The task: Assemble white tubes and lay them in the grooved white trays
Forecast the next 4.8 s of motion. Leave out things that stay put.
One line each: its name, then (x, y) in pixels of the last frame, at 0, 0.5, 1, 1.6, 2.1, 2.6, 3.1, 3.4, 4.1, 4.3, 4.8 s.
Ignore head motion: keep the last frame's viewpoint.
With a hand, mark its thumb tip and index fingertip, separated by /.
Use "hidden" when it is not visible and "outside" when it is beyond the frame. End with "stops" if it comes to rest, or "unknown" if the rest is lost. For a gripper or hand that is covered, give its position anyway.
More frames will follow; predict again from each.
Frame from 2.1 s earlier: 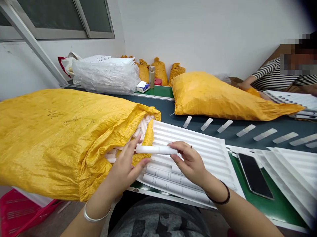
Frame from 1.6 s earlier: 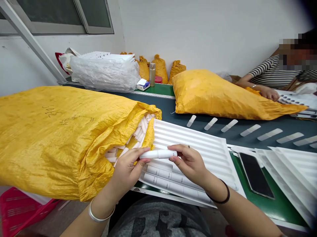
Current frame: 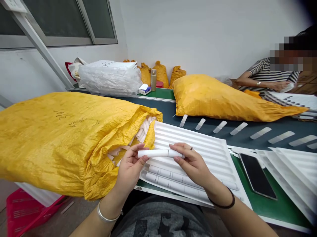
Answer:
white printed tube sleeve: (175, 153) (172, 155) (164, 148) (158, 148) (161, 150) (173, 126) (186, 117) stops
white printed tube sleeve: hidden hidden hidden hidden hidden (194, 173) (194, 173) (189, 170) (177, 149) (176, 149) (175, 144)
white inner tube: hidden hidden hidden hidden hidden hidden hidden (136, 143) (158, 155) (158, 155) (164, 155)
left hand: (147, 155)/(143, 146) (149, 161)/(150, 152) (144, 162)/(153, 155) (155, 163)/(155, 153) (158, 165)/(160, 147) (135, 146)/(134, 138) unknown
right hand: (176, 158)/(169, 147) (176, 154)/(173, 148) (174, 152)/(171, 152) (172, 158)/(167, 150) (171, 159)/(167, 150) (172, 133)/(172, 129) (184, 128)/(188, 128) (190, 171)/(190, 173) (182, 158)/(174, 150) (181, 156)/(176, 149) (178, 149)/(175, 156)

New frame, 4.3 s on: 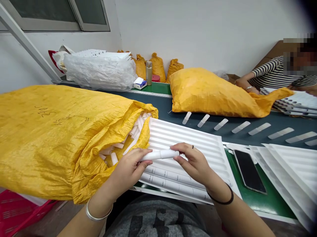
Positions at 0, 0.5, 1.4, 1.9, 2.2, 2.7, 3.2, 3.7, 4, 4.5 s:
white printed tube sleeve: (169, 154) (167, 151) (184, 113) (216, 121) stops
white inner tube: (151, 155) (158, 156) hidden hidden hidden hidden hidden hidden hidden hidden
white printed tube sleeve: hidden hidden (198, 174) (196, 173) (189, 161) (173, 157) (171, 157) (182, 116) (184, 114) (199, 117)
white inner tube: hidden hidden hidden (130, 147) (144, 152) (150, 158) (152, 156) hidden hidden hidden
white inner tube: hidden hidden hidden hidden hidden hidden hidden hidden (132, 145) (140, 148)
left hand: (150, 161)/(154, 152) (146, 162)/(158, 152) (117, 153)/(112, 143) (128, 150)/(128, 143) (143, 158)/(147, 146) (151, 164)/(151, 145) (149, 161)/(154, 151) (129, 141)/(129, 135) (129, 151)/(132, 146) (138, 152)/(140, 144)
right hand: (176, 157)/(171, 149) (173, 150)/(170, 156) (178, 117)/(180, 117) (199, 173)/(197, 172) (188, 165)/(184, 160) (178, 160)/(175, 150) (175, 158)/(173, 150) (177, 119)/(178, 117) (179, 119)/(183, 119) unknown

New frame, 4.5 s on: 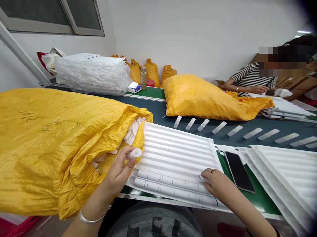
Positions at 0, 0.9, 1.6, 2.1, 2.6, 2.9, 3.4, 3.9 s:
white printed tube sleeve: hidden (174, 178) (165, 162) (178, 119) (184, 124) stops
white inner tube: (134, 153) (149, 165) (151, 163) hidden hidden hidden hidden hidden
white printed tube sleeve: hidden hidden hidden hidden (214, 182) (210, 171) (178, 163) (178, 164)
white inner tube: hidden hidden hidden (121, 157) (135, 150) (139, 155) (150, 159) (158, 163)
left hand: (132, 158)/(134, 149) (146, 170)/(148, 159) (146, 170)/(154, 160) (117, 160)/(120, 158) (131, 153)/(134, 145) (137, 155)/(131, 143) (152, 164)/(150, 156) (155, 168)/(161, 158)

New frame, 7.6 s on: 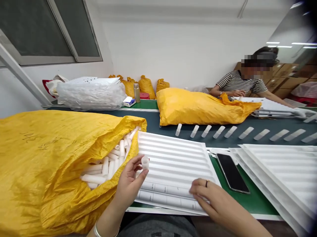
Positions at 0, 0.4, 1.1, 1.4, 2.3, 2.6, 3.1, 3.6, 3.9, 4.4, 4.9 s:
white printed tube sleeve: (196, 193) (187, 190) (166, 172) (160, 170) (172, 129) (181, 131) stops
white inner tube: (145, 163) (147, 165) (152, 176) (155, 173) hidden hidden hidden hidden hidden hidden hidden
white printed tube sleeve: (183, 192) (183, 192) (183, 192) (183, 192) (183, 192) (183, 192) (175, 184) (169, 185) (169, 187) (159, 170) (154, 169)
white inner tube: hidden hidden hidden hidden hidden hidden hidden hidden (108, 155) (138, 170) (141, 171)
left hand: (147, 169)/(142, 156) (149, 169)/(143, 157) (157, 179)/(159, 169) (156, 180)/(160, 166) (105, 170)/(110, 165) unknown
right hand: (196, 198)/(191, 197) (188, 193)/(182, 186) (175, 174)/(170, 164) (171, 173)/(168, 163) (172, 133)/(176, 133) (175, 149)/(178, 146) (179, 187)/(176, 183) (173, 189)/(172, 184) (173, 190)/(172, 186) (166, 170)/(160, 162) (164, 169)/(159, 161)

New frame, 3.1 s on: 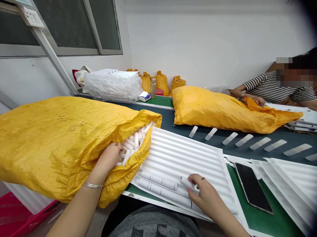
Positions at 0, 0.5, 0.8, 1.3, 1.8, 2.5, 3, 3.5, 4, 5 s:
white printed tube sleeve: (189, 184) (185, 185) (184, 186) (185, 170) (179, 166) (173, 150) (193, 129) (205, 131) stops
white inner tube: hidden hidden (125, 144) (155, 163) (157, 164) (160, 172) hidden hidden hidden hidden
white printed tube sleeve: (170, 184) (170, 184) (170, 184) (170, 184) (170, 184) (170, 184) (170, 184) (170, 184) (173, 177) (173, 157)
white inner tube: hidden hidden hidden hidden hidden hidden (131, 153) (144, 153) (148, 155) (156, 160)
left hand: (119, 153)/(122, 151) (126, 152)/(123, 151) (126, 149)/(128, 143) (152, 167)/(151, 158) (156, 170)/(159, 160) (157, 175)/(167, 166) (128, 154)/(125, 147) (142, 155)/(143, 148) unknown
right hand: (190, 187)/(188, 183) (185, 187)/(185, 183) (185, 189)/(184, 184) (184, 169)/(177, 159) (181, 167)/(176, 158) (171, 174)/(166, 170) (191, 133)/(194, 132) (180, 187)/(176, 186) (174, 182)/(171, 177) (177, 161)/(173, 155)

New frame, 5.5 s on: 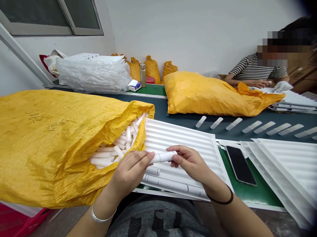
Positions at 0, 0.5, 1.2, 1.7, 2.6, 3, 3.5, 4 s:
white printed tube sleeve: (168, 156) (174, 123) (193, 120) stops
white printed tube sleeve: (153, 170) (153, 170) (153, 170) (160, 155) (166, 155) (167, 159) (193, 115) (191, 120)
white inner tube: hidden hidden (130, 146) (136, 150) (145, 156) (150, 160) hidden hidden
left hand: (148, 164)/(156, 154) (135, 151)/(129, 136) (127, 147)/(128, 141) (134, 157)/(136, 147) (145, 160)/(146, 151) (150, 166)/(155, 155) (116, 148)/(116, 147) (124, 149)/(127, 141)
right hand: (172, 157)/(166, 151) (177, 132)/(177, 128) (162, 155)/(164, 157) (160, 160)/(158, 156) (172, 158)/(169, 151) (172, 162)/(168, 153) (186, 118)/(188, 119) (163, 154)/(163, 156)

